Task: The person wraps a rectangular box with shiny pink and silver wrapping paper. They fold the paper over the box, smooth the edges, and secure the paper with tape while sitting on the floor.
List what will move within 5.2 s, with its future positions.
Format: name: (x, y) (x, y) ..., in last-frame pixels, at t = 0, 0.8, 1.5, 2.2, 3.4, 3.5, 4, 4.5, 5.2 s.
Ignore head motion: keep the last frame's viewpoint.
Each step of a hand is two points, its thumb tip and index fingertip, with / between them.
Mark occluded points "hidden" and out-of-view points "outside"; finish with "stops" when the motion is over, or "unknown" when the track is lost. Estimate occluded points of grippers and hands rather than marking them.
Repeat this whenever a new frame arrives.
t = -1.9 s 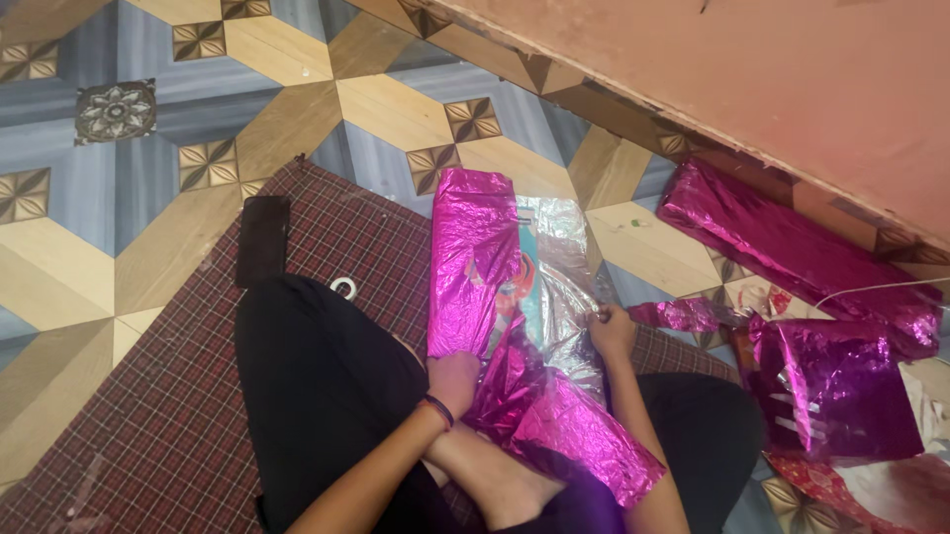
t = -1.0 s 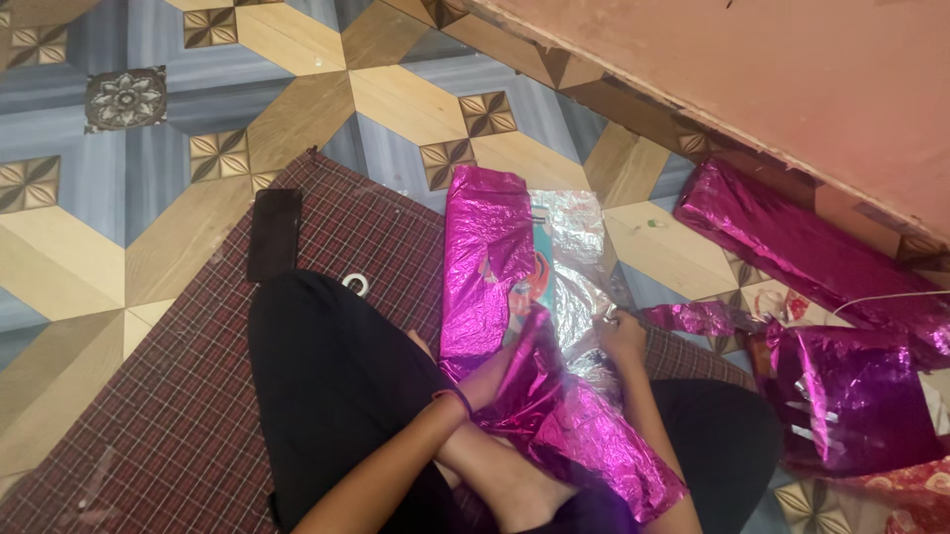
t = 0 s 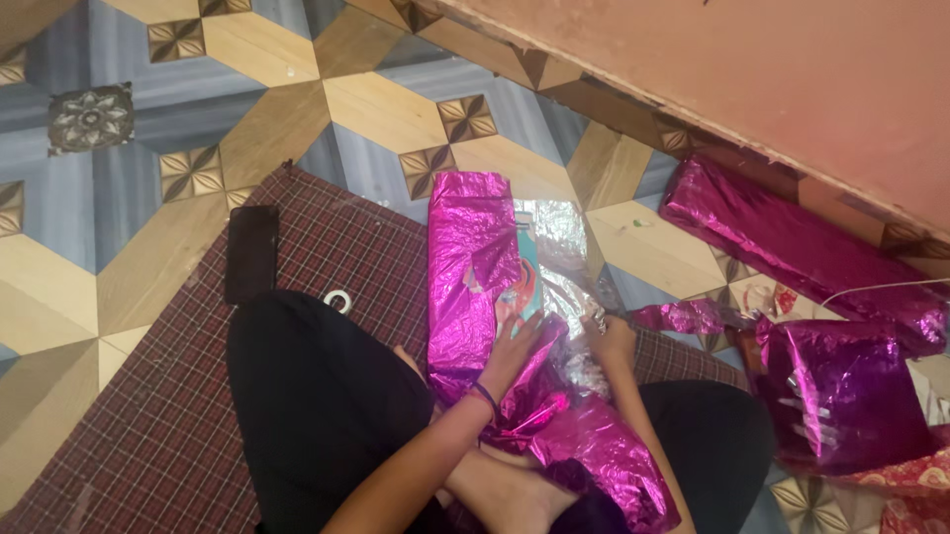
left hand: (525, 341)/(542, 321) (518, 373)/(516, 343) (495, 408)/(489, 403) (503, 307)/(482, 261) (534, 340)/(532, 323) (533, 341)/(531, 323) (522, 309)/(514, 265) (507, 261)/(488, 224) (511, 267)/(505, 243)

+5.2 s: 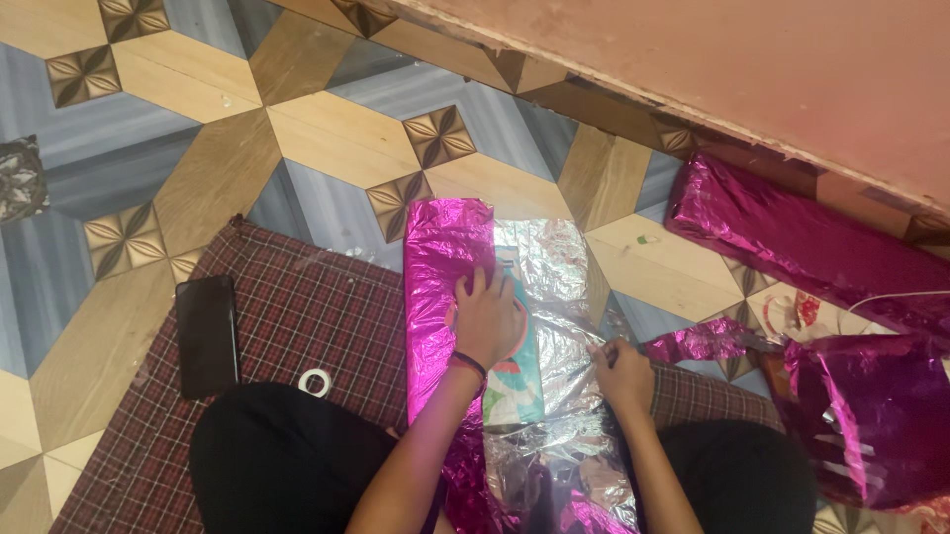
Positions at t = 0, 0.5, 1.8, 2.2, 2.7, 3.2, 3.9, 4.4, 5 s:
pink and silver wrapping paper sheet: (509, 368) (509, 370) (517, 369) (513, 366) (509, 366) (510, 369) (509, 366) (505, 348) (489, 346)
left hand: (515, 308)/(505, 280) (516, 302)/(511, 262) (491, 327)/(484, 315) (499, 327)/(488, 313) (510, 332)/(501, 292) (511, 334)/(506, 293) (510, 331)/(508, 304) (487, 306)/(469, 279) (470, 287)/(451, 281)
right hand: (591, 347)/(605, 356) (590, 347)/(605, 355) (592, 345)/(607, 349) (590, 344)/(605, 350) (591, 341)/(603, 347) (594, 338)/(603, 346) (597, 339)/(608, 346) (509, 285)/(523, 268) (469, 296)/(464, 282)

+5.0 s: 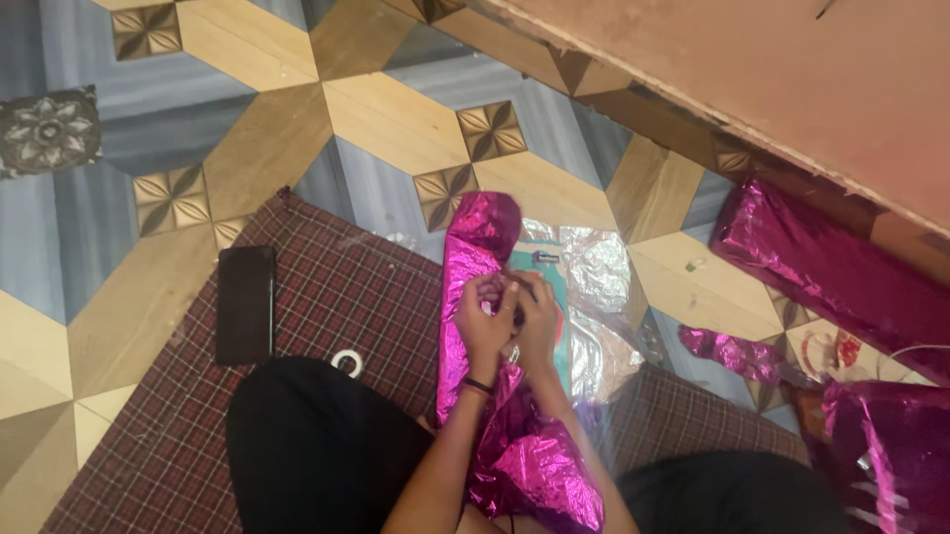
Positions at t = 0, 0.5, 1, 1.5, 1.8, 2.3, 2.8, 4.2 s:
pink and silver wrapping paper sheet: (525, 347) (528, 351) (525, 348) (527, 348) (527, 343) (528, 345) (529, 347) (555, 365)
left hand: (512, 286)/(493, 277) (504, 288)/(503, 281) (500, 288)/(494, 282) (525, 297)/(519, 281) (525, 305)/(530, 277) (527, 297)/(526, 275) (535, 308)/(522, 270) (474, 338)/(444, 320)
right hand: (512, 294)/(508, 279) (516, 288)/(518, 273) (528, 270)/(546, 264) (559, 263)/(556, 267) (561, 263)/(555, 269) (535, 265)/(541, 267) (550, 266)/(543, 270) (638, 420)/(611, 410)

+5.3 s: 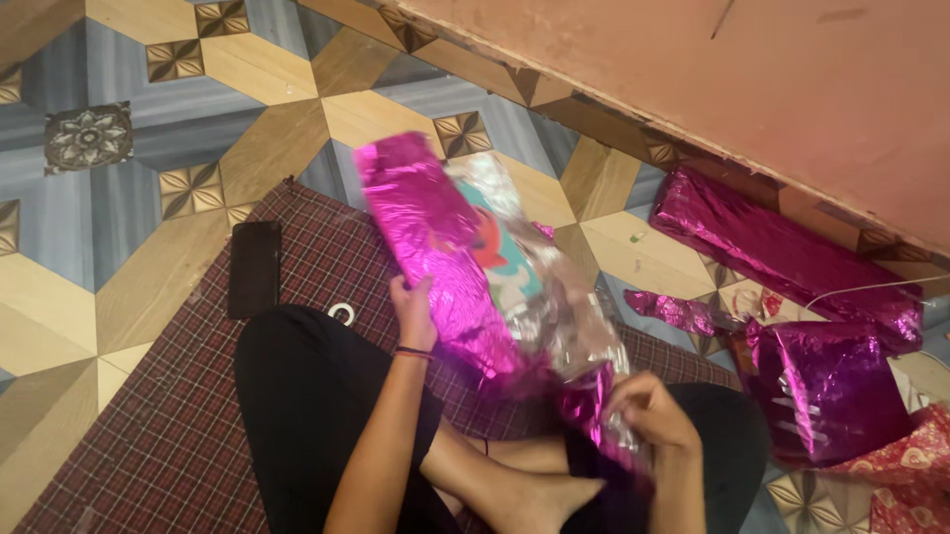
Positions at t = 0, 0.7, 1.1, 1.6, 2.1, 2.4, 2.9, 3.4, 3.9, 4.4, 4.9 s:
teal printed rectangular box: (475, 255) (459, 264) (475, 293) (475, 297) (475, 297) (475, 297) (474, 313) (473, 309) (474, 310) (479, 326) (479, 326)
pink and silver wrapping paper sheet: (497, 289) (520, 271) (529, 283) (542, 291) (541, 294) (545, 300) (541, 304) (540, 303) (542, 307) (541, 324) (558, 331)
left hand: (429, 278)/(415, 274) (467, 305)/(461, 299) (501, 355)/(498, 352) (448, 268)/(443, 249) (440, 225)/(437, 204) (439, 218)/(437, 216) (437, 214)/(435, 212) (435, 211)/(431, 212) (435, 217)/(436, 215) (425, 300)/(427, 302) (425, 306)/(430, 308)
right hand: (630, 412)/(618, 408) (573, 349)/(574, 341) (541, 347)/(545, 335) (525, 340)/(534, 325) (517, 347)/(528, 326) (532, 294)/(549, 273) (539, 284)/(553, 278) (524, 295)/(543, 278) (481, 326)/(493, 306) (489, 330)/(499, 310) (549, 307)/(555, 292)

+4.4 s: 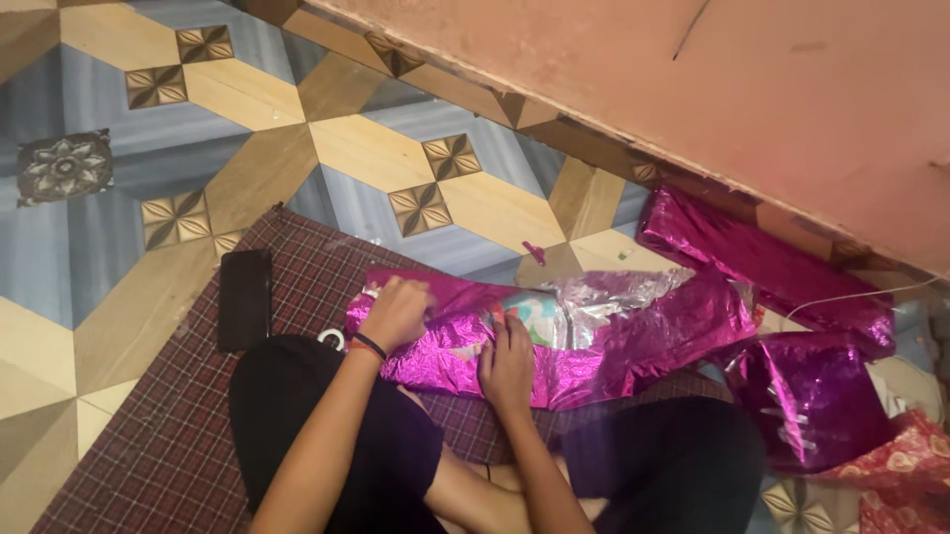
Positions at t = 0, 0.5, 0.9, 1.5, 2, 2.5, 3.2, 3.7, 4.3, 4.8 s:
teal printed rectangular box: (478, 335) (478, 335) (478, 335) (478, 331) (481, 337) (501, 335) stops
pink and silver wrapping paper sheet: (542, 335) (559, 341) (561, 345) (565, 344) (568, 346) (587, 340) stops
left hand: (424, 315)/(426, 316) (422, 320)/(427, 321) (420, 316)/(423, 318) (422, 310)/(421, 308) (422, 310)/(393, 289) (443, 319)/(421, 307) (445, 329)/(423, 309) (442, 333)/(422, 312) (463, 330)/(448, 319) (458, 329)/(442, 319)
right hand: (490, 343)/(499, 322) (550, 318)/(555, 302) (554, 351)/(548, 338) (533, 357)/(547, 342) (519, 367)/(548, 345) (550, 363)/(576, 337) (514, 360)/(545, 317) (476, 407)/(502, 331) (475, 403)/(503, 332) (550, 338)/(561, 319)

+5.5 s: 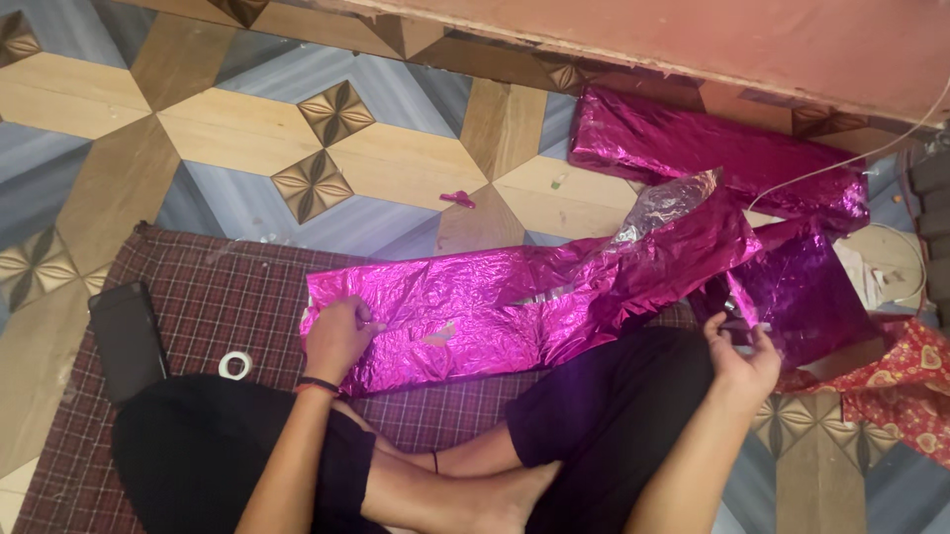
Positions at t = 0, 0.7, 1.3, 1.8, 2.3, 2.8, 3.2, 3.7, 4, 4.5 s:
strip of clear tape: (738, 332) (745, 321) (756, 318) (774, 303) (479, 298) (382, 336) stops
right hand: (758, 325)/(755, 317) (756, 316)/(751, 308) (772, 319)/(764, 313) (770, 307)/(765, 305) (479, 298)/(481, 287) (395, 344)/(383, 338) (389, 332)/(382, 337) (386, 328)/(384, 337) (387, 327)/(387, 337) (383, 334)/(386, 349)

